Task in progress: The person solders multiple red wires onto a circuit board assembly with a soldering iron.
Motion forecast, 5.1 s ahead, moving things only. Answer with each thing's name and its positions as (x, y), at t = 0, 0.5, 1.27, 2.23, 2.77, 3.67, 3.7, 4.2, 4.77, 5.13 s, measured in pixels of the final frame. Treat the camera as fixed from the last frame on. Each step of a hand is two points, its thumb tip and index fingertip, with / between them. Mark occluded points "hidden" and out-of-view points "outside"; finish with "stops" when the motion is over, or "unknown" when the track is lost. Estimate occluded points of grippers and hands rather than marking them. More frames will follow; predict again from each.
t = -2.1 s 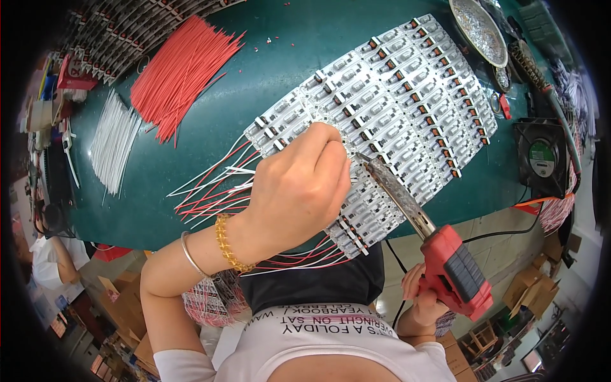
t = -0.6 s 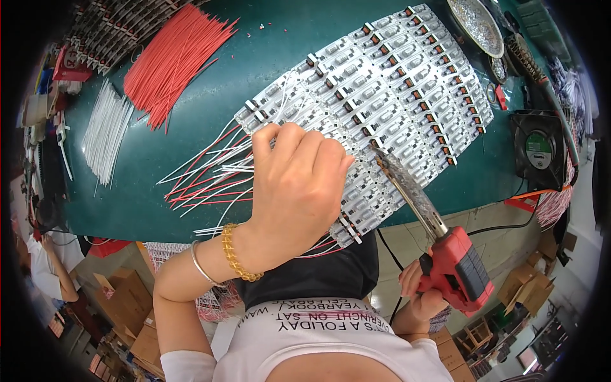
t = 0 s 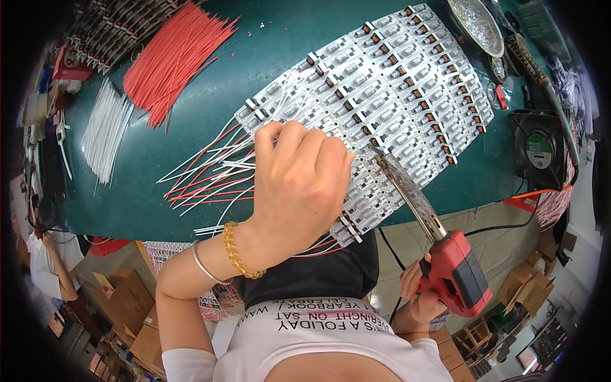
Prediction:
red soldering gun: (449, 248) (458, 252) (450, 251) (443, 258) (464, 256) (469, 243) (472, 243) (473, 244) (457, 278) (446, 269)
small bunch of white wires: (243, 165) (251, 170) (251, 171) (258, 180) hidden hidden hidden hidden hidden hidden
small bunch of white wires: hidden hidden hidden hidden hidden (122, 112) (123, 112) (154, 112) (260, 220) (262, 216)
left hand: (341, 159)/(337, 160) (347, 167)/(346, 168) (347, 166)/(342, 167) (351, 176)/(352, 174) (328, 169)/(319, 163) (118, 120)/(118, 116) (118, 120)/(117, 117) (152, 119)/(152, 126) (357, 192)/(349, 201) (355, 193)/(351, 201)
right hand: (430, 299)/(411, 280) (440, 310)/(435, 239) (433, 309)/(432, 246) (437, 303)/(419, 275) (442, 312)/(441, 246) (447, 293)/(445, 240) (448, 292)/(446, 240) (451, 289)/(448, 239) (440, 325)/(436, 261) (430, 321)/(420, 277)

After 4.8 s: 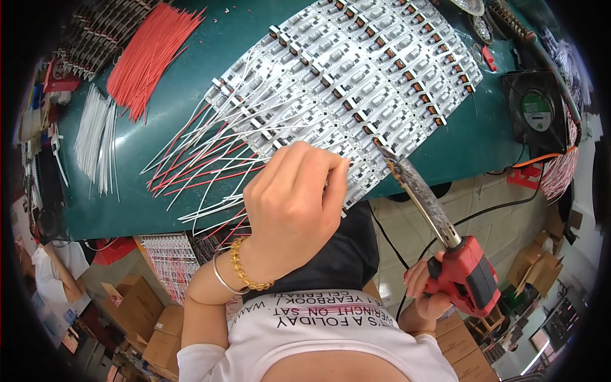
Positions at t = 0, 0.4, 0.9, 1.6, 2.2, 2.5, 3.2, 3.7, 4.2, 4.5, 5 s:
red soldering gun: (461, 256) (448, 247) (452, 251) (446, 255) (451, 260) (460, 263) (450, 267) (473, 238) (470, 209) (475, 204) (485, 204)
small bunch of white wires: (235, 201) (238, 198) (244, 196) (253, 194) (253, 194) (262, 193) (265, 194) hidden hidden hidden hidden
bunch of red wires: hidden hidden hidden hidden hidden hidden hidden hidden (162, 36) (146, 27) (128, 19)
right hand: (446, 310)/(436, 240) (434, 306)/(421, 258) (428, 312)/(427, 242) (435, 305)/(416, 289) (428, 312)/(422, 263) (438, 316)/(433, 247) (429, 310)/(416, 289) (455, 296)/(441, 237) (451, 262)/(444, 206) (457, 255)/(448, 204) (466, 252)/(456, 204)

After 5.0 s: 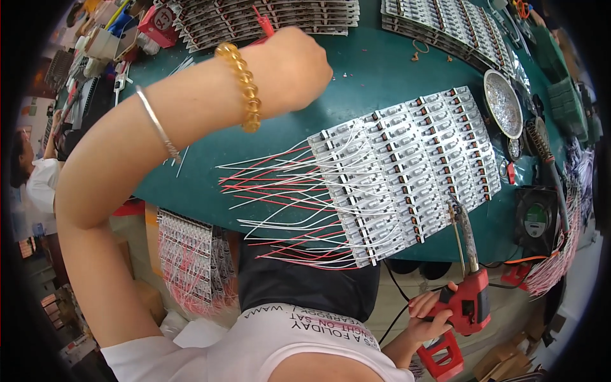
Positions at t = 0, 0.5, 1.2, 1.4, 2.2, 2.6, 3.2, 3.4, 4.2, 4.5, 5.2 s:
red soldering gun: (474, 284) (475, 276) (476, 261) (461, 240) (447, 219) (451, 229) (446, 234) (444, 232) (453, 249) (454, 248) (446, 256)
bunch of red wires: (266, 29) (312, 44) (344, 135) (347, 147) (357, 145) (359, 145) (361, 155) (362, 153) (364, 151) (367, 157) (366, 157)
left hand: (288, 78)/(285, 78) (321, 59)/(321, 73) (341, 121)/(339, 122) (350, 141)/(346, 137) (343, 135)/(339, 134) (345, 134)/(341, 133) (355, 149)/(349, 144) (354, 145)/(347, 139) (353, 143)/(351, 138) (356, 154)/(354, 149) (356, 153)/(350, 148)
right hand: (449, 316)/(452, 279) (448, 315)/(456, 268) (436, 306)/(458, 248) (426, 294)/(448, 242) (436, 272)/(425, 236) (420, 278)/(429, 245) (434, 282)/(433, 237) (427, 281)/(426, 239) (418, 295)/(436, 251) (431, 298)/(435, 250) (408, 299)/(425, 269)

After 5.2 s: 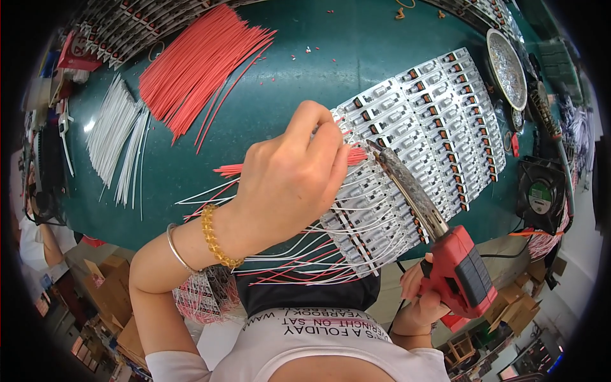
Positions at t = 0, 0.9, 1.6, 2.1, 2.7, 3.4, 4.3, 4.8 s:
red soldering gun: (450, 244) (449, 248) (446, 246) (452, 253) (446, 258) (453, 272) (444, 266) (449, 270)
bunch of red wires: (351, 156) (356, 165) (358, 166) (358, 167) (361, 182) (360, 182) (368, 193) (364, 192)
left hand: (336, 151)/(329, 148) (341, 164)/(337, 163) (343, 162)/(337, 164) (344, 162)/(338, 164) (344, 174)/(342, 176) (344, 172)/(342, 174) (351, 182)/(349, 185) (351, 181)/(354, 174)
right hand: (414, 297)/(427, 255) (431, 306)/(431, 252) (434, 298)/(431, 257) (427, 308)/(434, 256) (433, 314)/(429, 256) (428, 322)/(424, 277) (427, 316)/(429, 268) (428, 322)/(427, 262)

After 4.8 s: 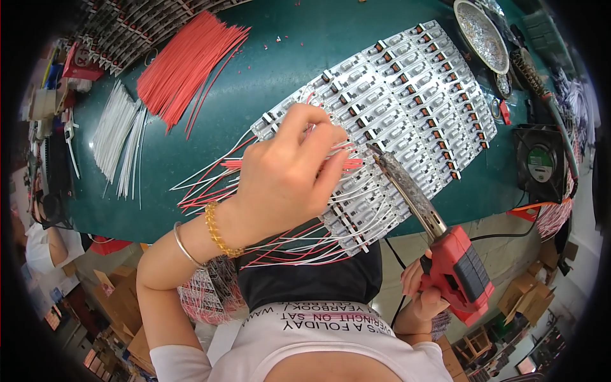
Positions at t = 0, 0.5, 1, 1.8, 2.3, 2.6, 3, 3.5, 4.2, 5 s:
red soldering gun: (448, 244) (452, 243) (457, 243) (463, 246) (465, 252) (457, 255) (444, 250) (445, 253) (464, 250) (446, 261)
bunch of red wires: (344, 164) (334, 143) (336, 132) (221, 157) (278, 191) (287, 190) (282, 190) (282, 188) (249, 164) (351, 176)
left hand: (330, 155)/(331, 147) (331, 151)/(334, 136) (335, 145)/(338, 131) (216, 160)/(220, 150) (290, 181)/(285, 175) (301, 183)/(294, 175) (296, 183)/(289, 176) (296, 182)/(289, 175) (251, 162)/(247, 163) (344, 179)/(340, 184)
right hand: (429, 303)/(424, 240) (436, 300)/(433, 235) (439, 301)/(436, 238) (446, 299)/(442, 237) (447, 307)/(441, 243) (440, 313)/(436, 247) (432, 305)/(419, 266) (429, 305)/(412, 286) (445, 303)/(439, 245) (436, 310)/(418, 294)

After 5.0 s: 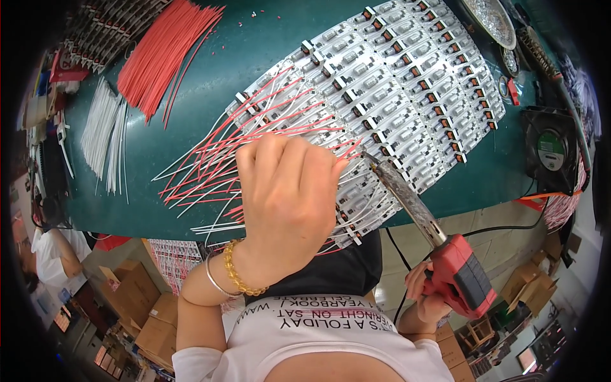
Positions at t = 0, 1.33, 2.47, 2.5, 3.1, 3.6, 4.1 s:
red soldering gun: (449, 253) (451, 264) (462, 276) (460, 276) (443, 272) (443, 271) (450, 275)
bunch of red wires: (341, 159) (355, 175) (363, 185) stops
left hand: (332, 163)/(328, 169) (345, 182)/(336, 189) (354, 189)/(355, 189) (354, 189)/(355, 188) stops
right hand: (436, 308)/(418, 287) (438, 313)/(416, 295) (431, 326)/(429, 261) (431, 325)/(429, 261) (418, 307)/(410, 299) (422, 312)/(409, 298) (429, 315)/(412, 302)

